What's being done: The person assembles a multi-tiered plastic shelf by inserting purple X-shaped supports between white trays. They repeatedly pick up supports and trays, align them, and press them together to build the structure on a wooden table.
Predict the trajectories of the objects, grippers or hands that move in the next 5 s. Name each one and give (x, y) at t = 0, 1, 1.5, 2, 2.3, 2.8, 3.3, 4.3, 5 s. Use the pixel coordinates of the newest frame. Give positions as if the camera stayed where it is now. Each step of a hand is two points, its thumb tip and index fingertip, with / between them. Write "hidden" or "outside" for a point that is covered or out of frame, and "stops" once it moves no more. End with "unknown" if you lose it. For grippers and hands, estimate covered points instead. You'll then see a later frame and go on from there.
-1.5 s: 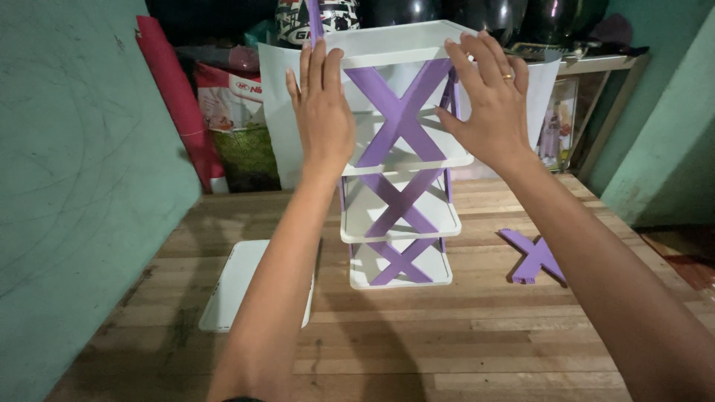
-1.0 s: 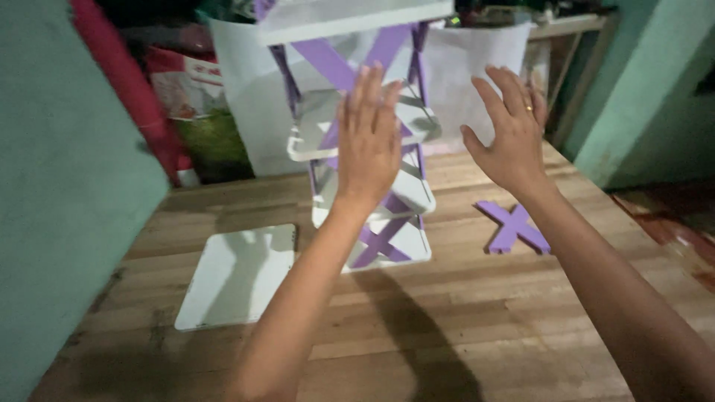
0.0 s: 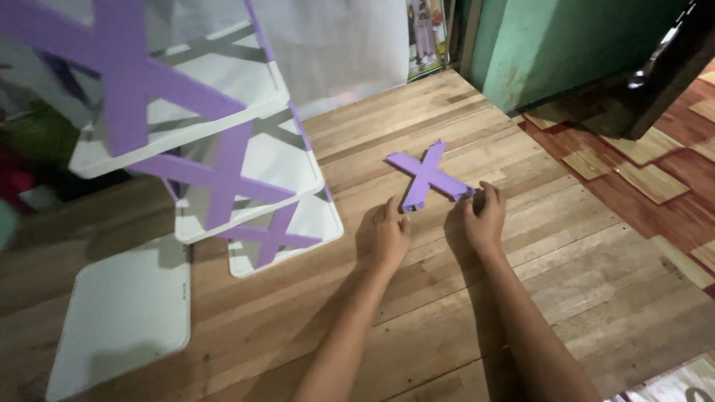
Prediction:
purple X-shaped support: (426, 173) (422, 171) (425, 159) (415, 117) (367, 70) outside outside outside outside
left hand: (408, 214)/(393, 192) (399, 212)/(399, 205) (393, 205)/(392, 194) (366, 179)/(365, 163) (312, 156)/(307, 136) (142, 113)/(121, 81) outside outside outside
right hand: (469, 199)/(481, 181) (464, 199)/(468, 192) (463, 196)/(466, 189) (454, 170)/(453, 158) (427, 141)/(421, 127) (320, 69)/(316, 45) outside outside outside

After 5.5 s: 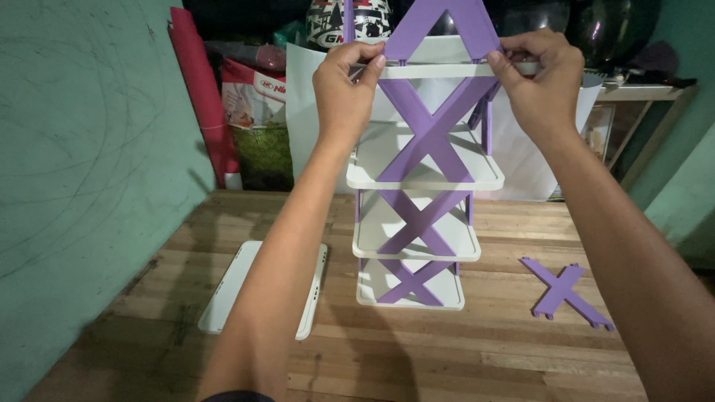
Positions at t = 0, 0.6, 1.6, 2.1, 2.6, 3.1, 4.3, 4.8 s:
purple X-shaped support: (445, 4) (444, 4) (446, 14) (479, 30) (478, 30) (481, 31) (451, 8) (451, 26)
left hand: (382, 59)/(382, 49) (382, 63)/(382, 55) (404, 91)/(392, 43) (386, 91)/(390, 45) (394, 88)/(388, 49) (380, 89)/(389, 52) (438, 43)/outside (428, 46)/(414, 10)
right hand: (494, 59)/(499, 48) (495, 63)/(498, 57) (409, 116)/(405, 28) (408, 104)/(409, 39) (405, 105)/(405, 39) (407, 101)/(405, 41) (465, 118)/(480, 26) (462, 119)/(484, 29)

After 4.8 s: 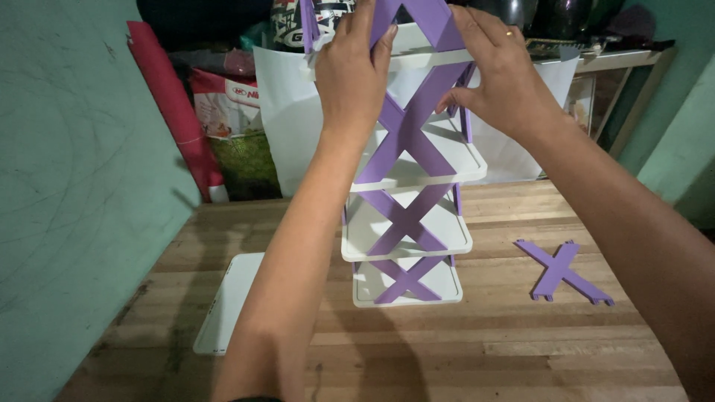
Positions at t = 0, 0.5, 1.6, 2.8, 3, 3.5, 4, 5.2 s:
purple X-shaped support: (413, 6) (426, 23) (428, 17) hidden hidden hidden hidden hidden
purple X-shaped support: (556, 268) (556, 268) (556, 268) (556, 268) (556, 268) (556, 268) (556, 277) (559, 242)
left hand: (392, 30)/outside (389, 31)/(370, 10) (389, 40)/outside (500, 274)/(499, 246) (527, 312)/(522, 287) (542, 318)/(526, 289) (541, 314)/(528, 291) (485, 227)/(450, 202)
right hand: (437, 108)/(450, 5) (439, 108)/(460, 10) (436, 109)/(467, 14) (576, 281)/(591, 260) (599, 309)/(611, 296) (583, 309)/(610, 296) (581, 310)/(595, 302) (556, 277)/(568, 287)

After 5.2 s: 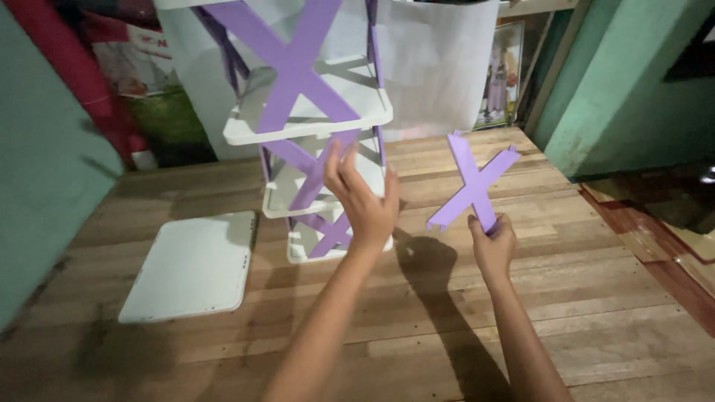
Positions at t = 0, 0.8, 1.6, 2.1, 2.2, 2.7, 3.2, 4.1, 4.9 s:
purple X-shaped support: (476, 185) (462, 142) (436, 92) (386, 47) (382, 44) (381, 55) (345, 70) (318, 26) outside
left hand: (392, 170)/(353, 145) (351, 103)/(278, 59) (288, 116)/(216, 56) (245, 114)/(189, 43) (244, 107)/(193, 58) (292, 136)/(297, 119) (277, 135)/(286, 127) (261, 99)/(265, 87) outside
right hand: (472, 217)/(484, 226) (458, 181)/(468, 185) (425, 137)/(435, 140) (385, 99)/(391, 95) (381, 94)/(386, 92) (381, 104)/(391, 103) (351, 114)/(370, 112) (329, 85)/(359, 79) outside

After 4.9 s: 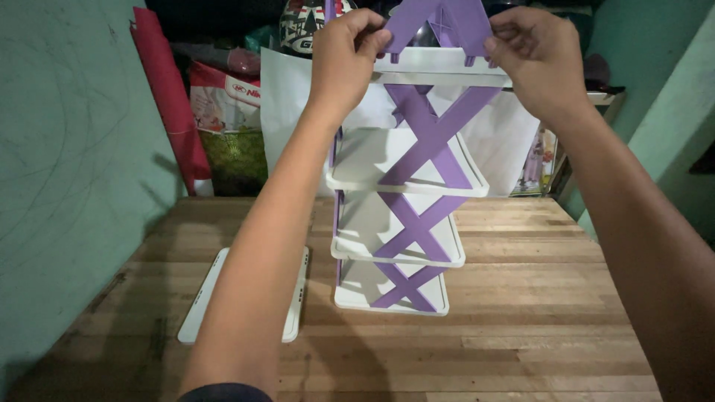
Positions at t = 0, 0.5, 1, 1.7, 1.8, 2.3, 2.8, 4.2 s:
purple X-shaped support: (444, 6) (445, 11) (442, 19) (438, 25) (438, 25) (439, 21) (446, 23) (446, 24)
left hand: (388, 34)/(386, 29) (399, 42)/(397, 34) (397, 41)/(395, 39) (392, 42)/(390, 40) (391, 42)/(389, 39) (393, 44)/(391, 42) (401, 47)/(397, 46) (402, 48)/(395, 45)
right hand: (491, 45)/(487, 29) (492, 51)/(488, 37) (490, 47)/(485, 37) (484, 51)/(480, 42) (484, 52)/(479, 40) (482, 52)/(481, 43) (495, 53)/(495, 42) (497, 60)/(496, 51)

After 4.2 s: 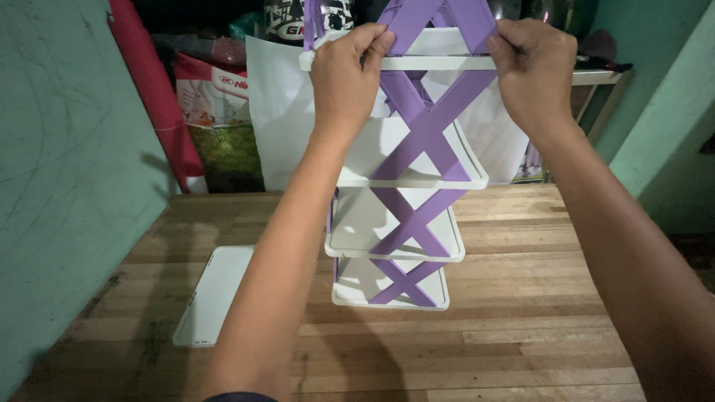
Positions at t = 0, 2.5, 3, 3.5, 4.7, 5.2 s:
purple X-shaped support: (440, 4) (416, 15) (416, 18) (416, 20) (414, 24) (426, 10)
left hand: (392, 33)/(384, 30) (421, 78)/(381, 27) (366, 79)/(328, 62) (375, 24)/(400, 39) (381, 32)/(405, 37) (382, 67)/(359, 74)

